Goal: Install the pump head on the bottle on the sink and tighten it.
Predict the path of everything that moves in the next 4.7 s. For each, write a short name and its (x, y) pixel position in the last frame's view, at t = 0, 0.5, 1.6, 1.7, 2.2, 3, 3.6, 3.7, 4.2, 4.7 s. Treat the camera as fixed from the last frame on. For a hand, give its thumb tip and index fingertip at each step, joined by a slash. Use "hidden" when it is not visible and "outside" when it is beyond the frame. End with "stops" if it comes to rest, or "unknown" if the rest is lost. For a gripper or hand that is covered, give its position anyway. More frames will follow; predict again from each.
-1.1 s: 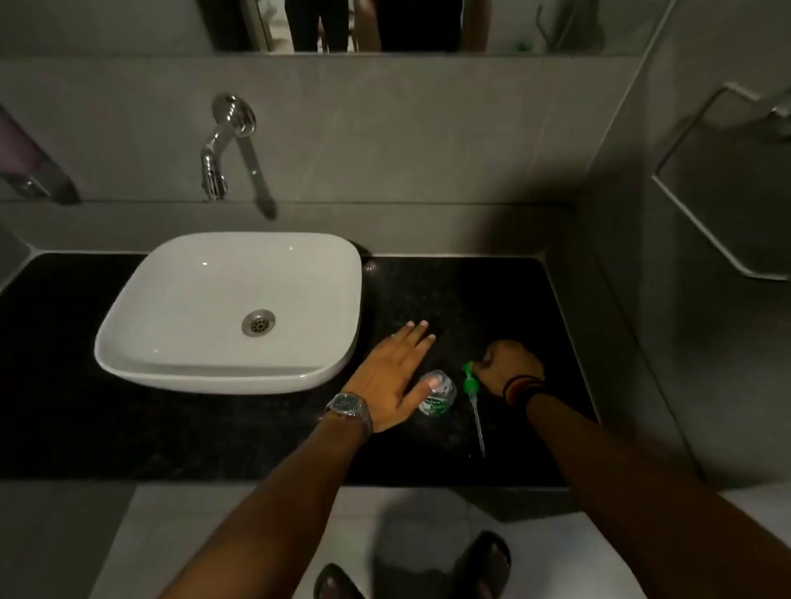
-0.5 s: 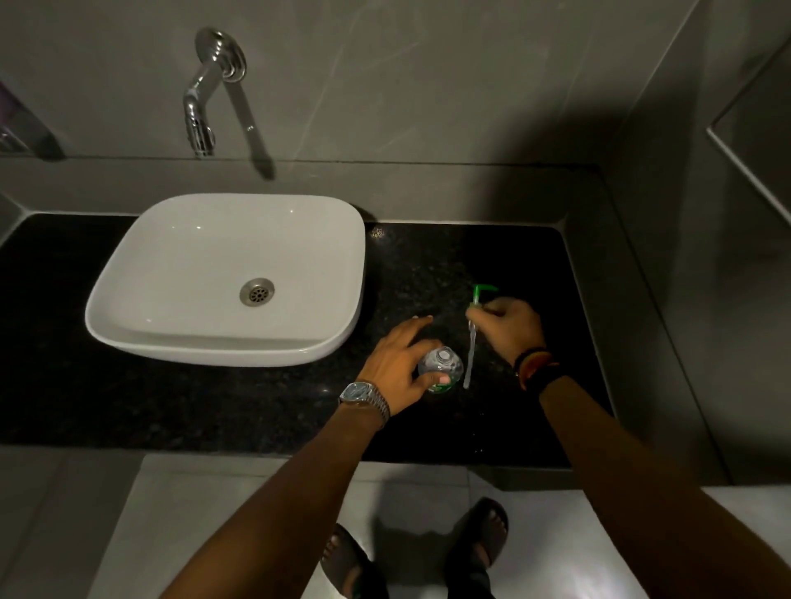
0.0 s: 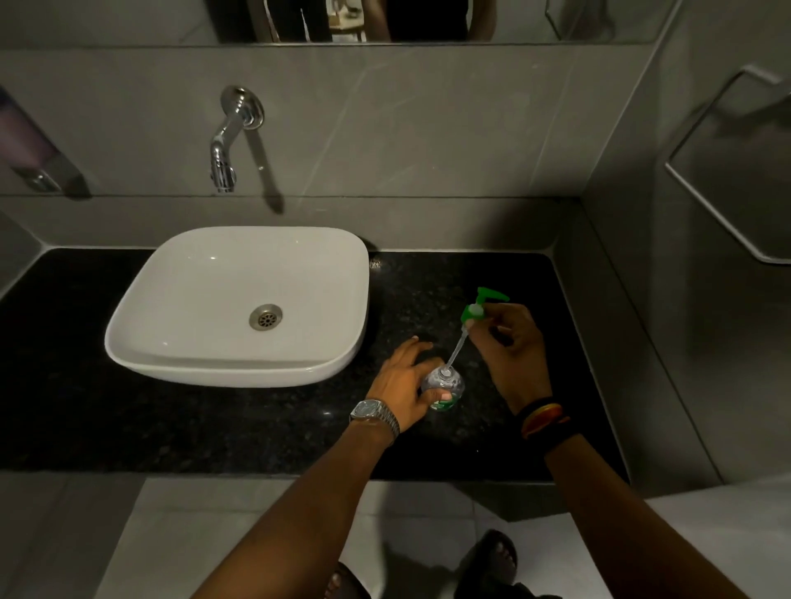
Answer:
green pump head with dip tube: (476, 310) (451, 366) stops
right hand: (468, 320)/(473, 315) (446, 382)/(451, 357) (434, 381)/(450, 359) (437, 380)/(451, 369) (431, 373)/(451, 359) (434, 380)/(446, 358) (432, 374)/(455, 366) (432, 379)/(449, 362) (437, 379)/(450, 363) (440, 381)/(450, 359)

